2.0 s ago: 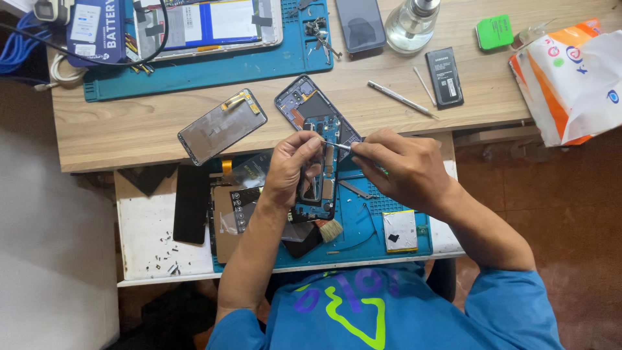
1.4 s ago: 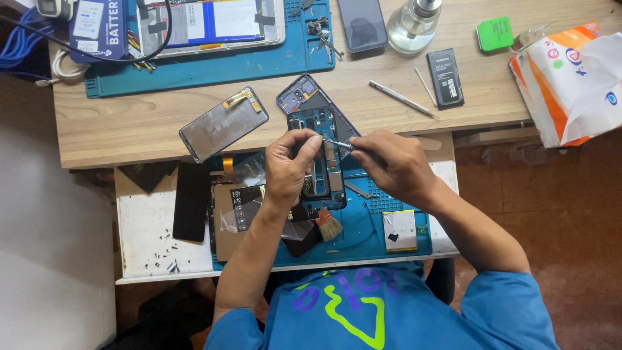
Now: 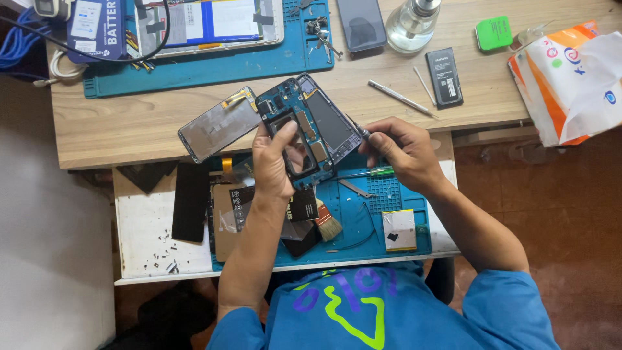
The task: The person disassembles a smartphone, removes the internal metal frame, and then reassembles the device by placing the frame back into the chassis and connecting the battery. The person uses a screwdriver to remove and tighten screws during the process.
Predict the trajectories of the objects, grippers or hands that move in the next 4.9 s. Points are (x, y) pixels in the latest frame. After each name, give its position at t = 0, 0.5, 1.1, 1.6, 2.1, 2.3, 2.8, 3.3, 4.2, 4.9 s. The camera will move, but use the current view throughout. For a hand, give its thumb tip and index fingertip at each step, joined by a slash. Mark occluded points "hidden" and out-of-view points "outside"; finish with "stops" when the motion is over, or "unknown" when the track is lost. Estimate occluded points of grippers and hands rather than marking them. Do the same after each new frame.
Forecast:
phone inner frame with blue circuit board: (295, 134) (286, 109) (278, 100) (287, 102) (292, 103) (301, 105) (308, 106) (305, 106) (312, 110) (294, 119)
silver screwdriver with red cap: (367, 137) (357, 148) (354, 153) (352, 153) (351, 154) (348, 154) (361, 156) (361, 155) (361, 157) (426, 123)
left hand: (296, 124)/(283, 113) (251, 99)/(279, 81) (245, 97)/(288, 73) (260, 99)/(302, 79) (269, 101)/(306, 80) (281, 104)/(314, 83) (286, 106)/(319, 80) (281, 106)/(317, 80) (289, 108)/(321, 84) (256, 109)/(304, 86)
right hand: (373, 136)/(360, 130) (361, 150)/(354, 139) (359, 161)/(356, 149) (356, 161)/(352, 148) (356, 161)/(351, 150) (355, 161)/(350, 153) (362, 161)/(366, 148) (363, 160)/(365, 150) (361, 161)/(366, 157) (433, 126)/(439, 120)

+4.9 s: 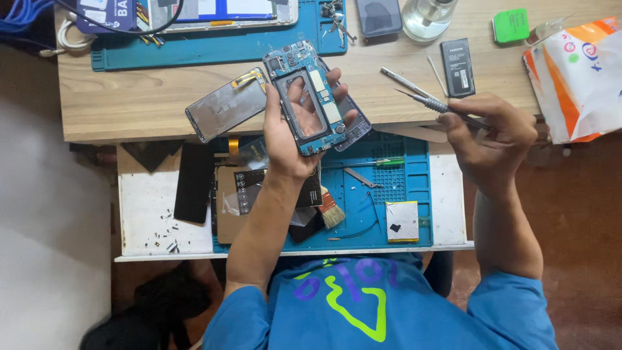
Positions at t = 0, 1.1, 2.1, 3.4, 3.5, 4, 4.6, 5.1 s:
phone inner frame with blue circuit board: (305, 98) (294, 114) (334, 153) (344, 168) (339, 165) (337, 167) (333, 144) (375, 111)
silver screwdriver with red cap: (439, 107) (378, 83) stops
left hand: (268, 86)/(317, 65) (255, 103)/(303, 82) (316, 127)/(315, 123) (358, 157)/(343, 137) (348, 149)/(338, 135) (342, 147)/(334, 137) (326, 146)/(352, 125) (367, 167)/(365, 160)
right hand: (446, 111)/(453, 105) (386, 94)/(381, 95) (353, 176)/(351, 169) (364, 176)/(354, 174) (380, 172)/(354, 172) (369, 190)/(356, 184) (362, 171)/(358, 177) (390, 152)/(381, 154)

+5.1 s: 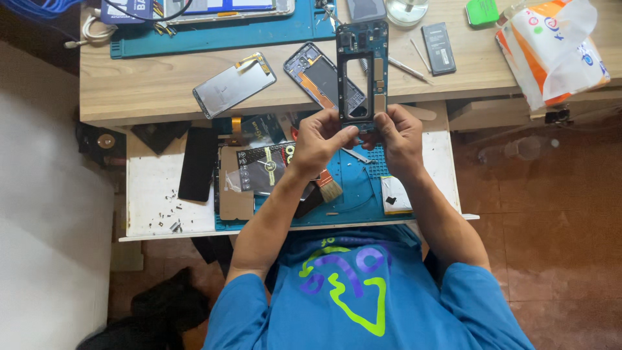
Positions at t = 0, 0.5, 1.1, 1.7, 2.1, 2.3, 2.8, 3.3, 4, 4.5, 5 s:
phone inner frame with blue circuit board: (363, 76) (362, 83) (365, 83) (357, 92) (356, 92) (349, 98) (344, 116) (355, 124) stops
left hand: (358, 128)/(356, 123) (343, 122)/(353, 118) (352, 130)/(356, 128) (340, 89)/(346, 81) (341, 103)/(342, 78) (323, 91)/(341, 85) (328, 96)/(347, 102) (338, 105)/(351, 111) (335, 106)/(349, 109) (335, 108)/(347, 110) (338, 106)/(354, 112)
right hand: (378, 114)/(371, 120) (381, 111)/(373, 117) (382, 110)/(376, 110) (362, 129)/(364, 126) (365, 127)/(365, 124) (365, 127)/(361, 121) (334, 159)/(331, 104) (326, 167)/(342, 120) (342, 127)/(337, 128) (343, 131)/(337, 136) (349, 127)/(347, 127)

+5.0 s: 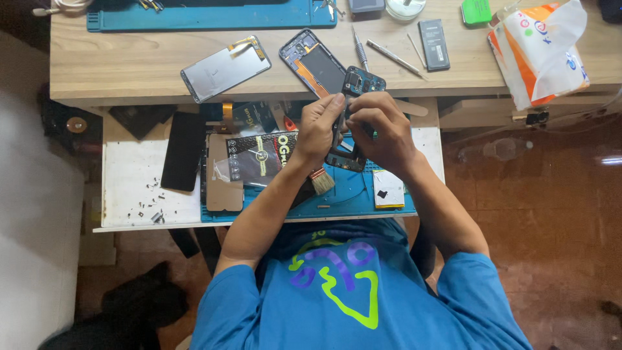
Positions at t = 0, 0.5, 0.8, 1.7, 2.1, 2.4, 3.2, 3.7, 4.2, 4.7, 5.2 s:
phone inner frame with blue circuit board: (355, 119) (355, 121) (354, 121) (353, 123) (352, 123) (351, 122) (332, 103) (344, 104) (336, 109) (334, 114) (335, 119)
left hand: (339, 96)/(354, 104) (341, 100)/(355, 108) (342, 98)/(355, 109) (341, 101)/(353, 110) (340, 102)/(354, 109) (338, 99)/(353, 103) (303, 87)/(327, 88) (318, 91)/(325, 76) (342, 104)/(334, 81) (340, 101)/(334, 83) (332, 100)/(333, 96)
right hand: (350, 118)/(349, 118) (347, 120)/(347, 124) (348, 121)/(347, 127) (349, 122)/(349, 129) (347, 121)/(347, 128) (349, 114)/(344, 115) (376, 118)/(376, 113) (358, 132)/(355, 113) (350, 135)/(348, 118) (352, 135)/(348, 118) (357, 135)/(348, 119)

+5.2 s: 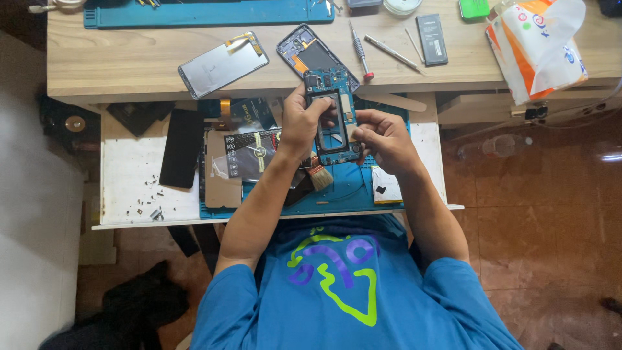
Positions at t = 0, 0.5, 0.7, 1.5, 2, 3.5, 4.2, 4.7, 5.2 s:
phone inner frame with blue circuit board: (332, 116) (374, 93) (406, 85) (460, 73) (425, 83) (455, 77) (431, 80) (364, 104) (351, 82)
purple phone back housing: (315, 62) (315, 62) (315, 62) (326, 69) (352, 122) (321, 103) (324, 96) (317, 107) (307, 106)
left hand: (329, 97)/(331, 93) (337, 78)/(348, 69) outside/(290, 25) (326, 95)/(296, 85) (340, 137)/(343, 111) (288, 97)/(342, 95) (284, 83)/(346, 76) (288, 91)/(341, 86) (281, 101)/(321, 79)
right hand: (355, 132)/(346, 116) (390, 104)/(380, 99) (424, 97)/(408, 89) (491, 87)/(436, 78) (408, 121)/(413, 72) (441, 101)/(438, 69) (456, 95)/(411, 78) (373, 110)/(378, 84) (331, 156)/(339, 123)

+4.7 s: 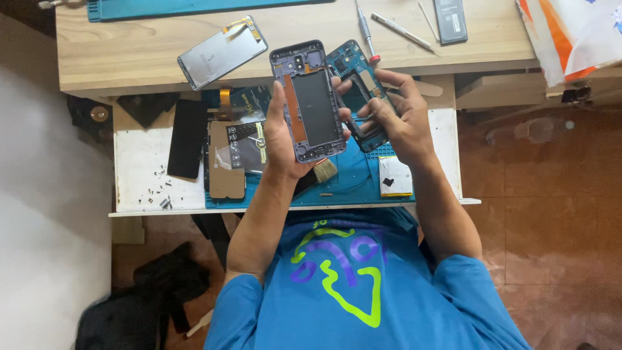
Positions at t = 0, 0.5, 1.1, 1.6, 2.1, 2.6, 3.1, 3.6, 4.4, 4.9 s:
phone inner frame with blue circuit board: (362, 95) (341, 73) (341, 73) (341, 73) (341, 73) (344, 87) (368, 83) (316, 111) (311, 115) (315, 121)
purple phone back housing: (307, 101) (298, 100) (306, 107) (304, 107) (276, 102) (289, 112) (304, 115) (311, 114) (308, 117) (315, 121)
left hand: (276, 84)/(334, 77) (271, 96)/(314, 69) (270, 98)/(316, 74) (275, 102)/(319, 76) (239, 98)/(290, 66) (247, 106)/(312, 80) (267, 111)/(326, 86) (288, 113)/(308, 81) (292, 121)/(327, 88) (304, 115)/(329, 106)
right hand: (372, 101)/(378, 71) (321, 153)/(331, 118) (349, 124)/(338, 116) (340, 117)/(341, 121) (372, 112)/(379, 98) (408, 87)/(377, 89) (405, 102)/(362, 83) (322, 150)/(331, 108) (322, 155)/(319, 117) (338, 148)/(342, 99)

